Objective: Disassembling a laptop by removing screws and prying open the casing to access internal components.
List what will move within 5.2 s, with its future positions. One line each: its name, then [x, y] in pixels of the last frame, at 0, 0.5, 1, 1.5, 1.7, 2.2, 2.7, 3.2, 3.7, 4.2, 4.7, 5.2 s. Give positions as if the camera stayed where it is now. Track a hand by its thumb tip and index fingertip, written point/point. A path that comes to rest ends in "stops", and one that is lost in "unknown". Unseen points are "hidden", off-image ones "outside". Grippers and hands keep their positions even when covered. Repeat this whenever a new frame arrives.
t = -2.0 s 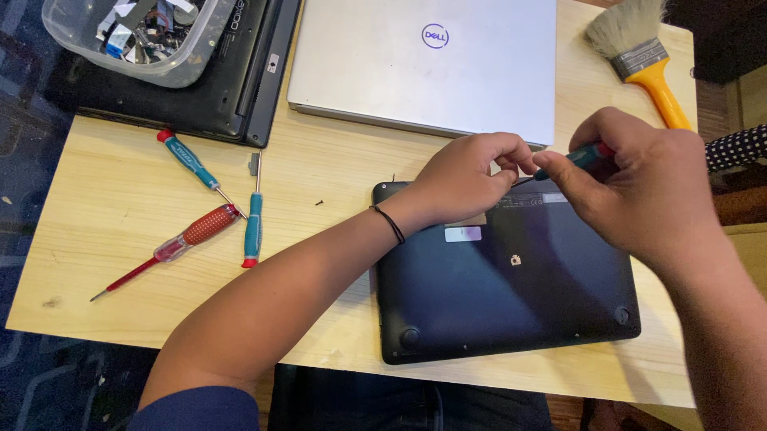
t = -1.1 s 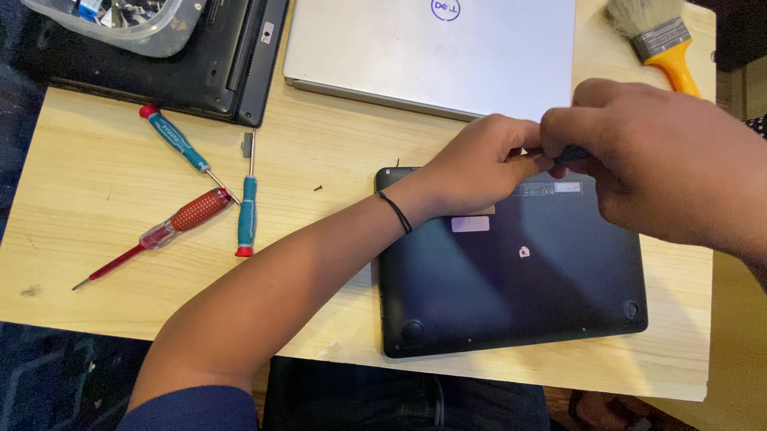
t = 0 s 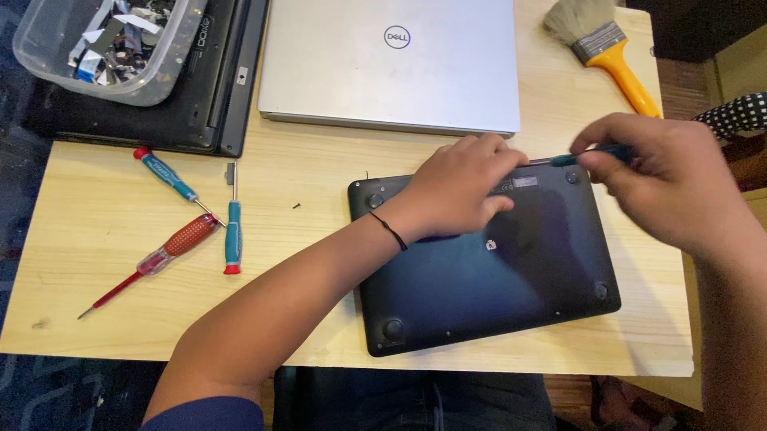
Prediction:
black laptop: [484, 254] [472, 277] stops
teal screwdriver with red cap: [575, 158] [617, 184] [617, 178] [615, 178] [615, 178] [608, 175] [617, 153] [624, 156] hidden hidden hidden hidden
left hand: [508, 209]/[522, 165] [496, 241]/[518, 195] [487, 239]/[505, 200] [542, 181]/[575, 183] [547, 178]/[577, 181] [583, 184]/[595, 181] [597, 178]/[591, 165] [560, 179]/[599, 183] [563, 172]/[620, 169] [577, 167]/[582, 169] [592, 180]/[602, 187] [592, 180]/[603, 162]
right hand: [585, 159]/[580, 156] [632, 177]/[621, 179] [629, 169]/[621, 174] [632, 173]/[622, 174] [634, 170]/[623, 169] [613, 175]/[611, 168] [594, 152]/[610, 127] [593, 145]/[614, 121] [598, 126]/[629, 98] [578, 138]/[624, 76] [593, 140]/[597, 93] [601, 131]/[601, 90]

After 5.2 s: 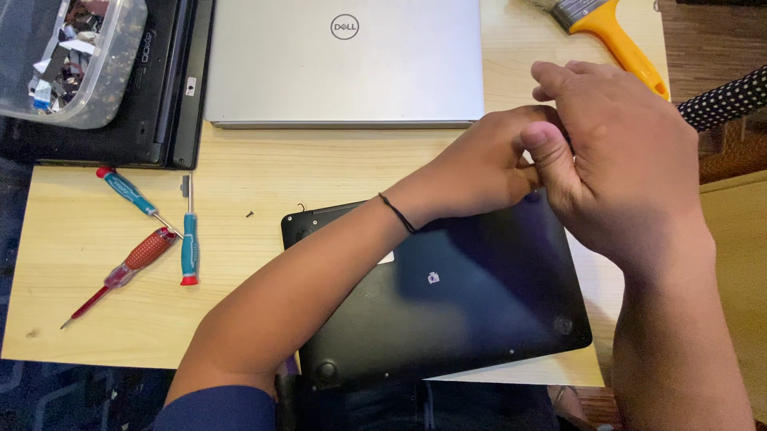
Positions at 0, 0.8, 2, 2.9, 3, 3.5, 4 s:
teal screwdriver with red cap: hidden hidden hidden [578, 176] [575, 173] [561, 167] [549, 182]
left hand: [551, 173]/[563, 152] [544, 161]/[546, 147] [560, 155]/[556, 150] [486, 205]/[481, 180] [485, 203]/[481, 181] [465, 179]/[479, 180] [484, 190]/[493, 196]
right hand: [528, 123]/[538, 72] [536, 125]/[547, 71] [528, 143]/[527, 82] [607, 189]/[577, 165] [570, 183]/[633, 176] [615, 196]/[575, 152] [607, 196]/[585, 183]

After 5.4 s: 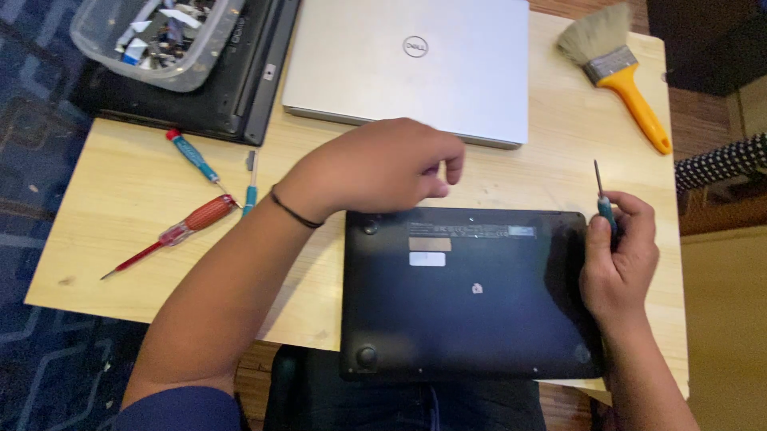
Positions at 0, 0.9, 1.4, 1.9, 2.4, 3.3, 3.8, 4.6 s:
black laptop: [472, 293] [439, 288] [441, 289] [422, 289] [422, 289] [422, 289] [434, 289] [465, 294]
teal screwdriver with red cap: [605, 210] [412, 211] [373, 213] [375, 208] [378, 202] [362, 186] [356, 199] [595, 258]
left hand: [441, 195]/[447, 182] [356, 237]/[361, 202] [358, 235]/[365, 198] [354, 208]/[359, 212] [380, 225]/[378, 203] [340, 183]/[336, 189] [333, 194]/[341, 204] [358, 222]/[348, 224]
right hand: [601, 217]/[606, 197] [413, 220]/[406, 213] [383, 218]/[413, 209] [389, 217]/[368, 212] [391, 202]/[399, 193] [372, 179]/[381, 179] [361, 211]/[352, 198] [587, 297]/[584, 261]

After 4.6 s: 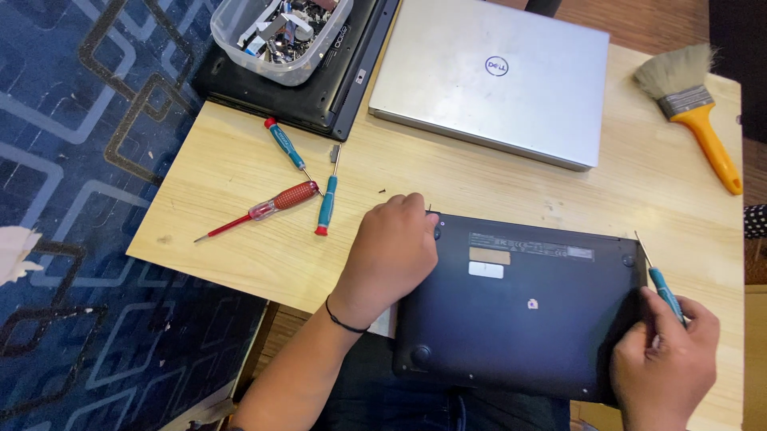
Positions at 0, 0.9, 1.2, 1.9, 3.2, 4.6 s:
black laptop: [524, 305] [527, 299] [543, 293] [608, 314] [664, 350] [619, 381]
teal screwdriver with red cap: [662, 287] [699, 280] [714, 276] [633, 250] [717, 323] [717, 323]
left hand: [432, 222]/[420, 223] [438, 202]/[438, 207] [422, 220]/[425, 180] outside/[676, 430] [365, 274]/[407, 241] [469, 282]/[452, 293]
right hand: [648, 326]/[648, 290] [671, 302]/[672, 272] [683, 298]/[682, 273] [622, 270]/[613, 247] [760, 361]/[744, 319] outside/[714, 367]

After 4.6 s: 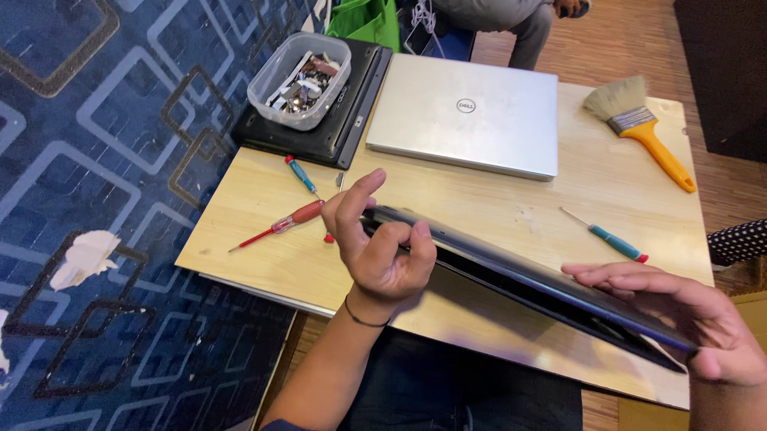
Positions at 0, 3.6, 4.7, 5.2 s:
black laptop: [527, 287] [497, 254] [462, 282] [438, 280]
teal screwdriver with red cap: [303, 178] [328, 202] [602, 268] [435, 263]
left hand: [413, 223]/[407, 239] [368, 225]/[365, 200] [384, 284]/[370, 275] [377, 300]/[363, 295]
right hand: [707, 364]/[613, 284] [579, 312]/[598, 271] [649, 277]/[633, 272] [515, 292]/[500, 268]

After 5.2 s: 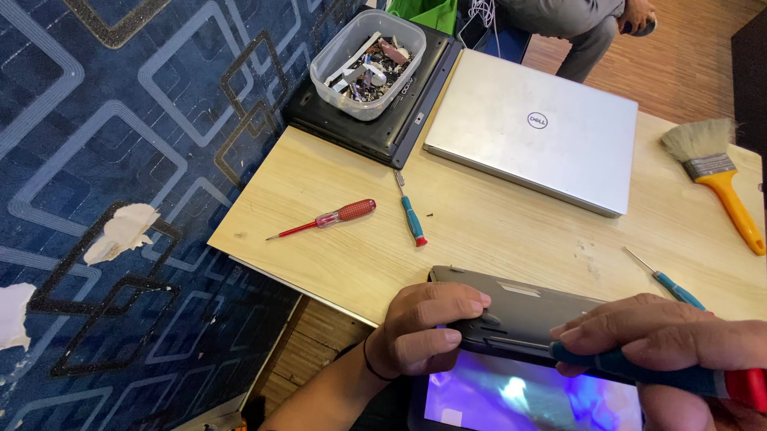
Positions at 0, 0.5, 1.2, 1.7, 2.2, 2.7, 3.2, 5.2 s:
black laptop: [545, 341] [514, 336] [499, 341] [511, 353] [490, 343] [487, 338] [495, 336] [592, 355]
teal screwdriver with red cap: [623, 365] [572, 357] [543, 380] [637, 361] [577, 318] [575, 333] [580, 378] outside
left hand: [460, 344]/[452, 341] [453, 329]/[444, 330] [441, 336]/[451, 331] [446, 328]/[445, 332] [439, 326]/[430, 314] [434, 321]/[429, 316] [432, 322]/[438, 325] [441, 333]/[458, 308]
right hand: [673, 394]/[644, 353] [645, 386]/[622, 353] [571, 419]/[541, 384] [727, 362]/[665, 344] [652, 295]/[630, 293] [656, 310]/[627, 309] [629, 393]/[613, 373] outside

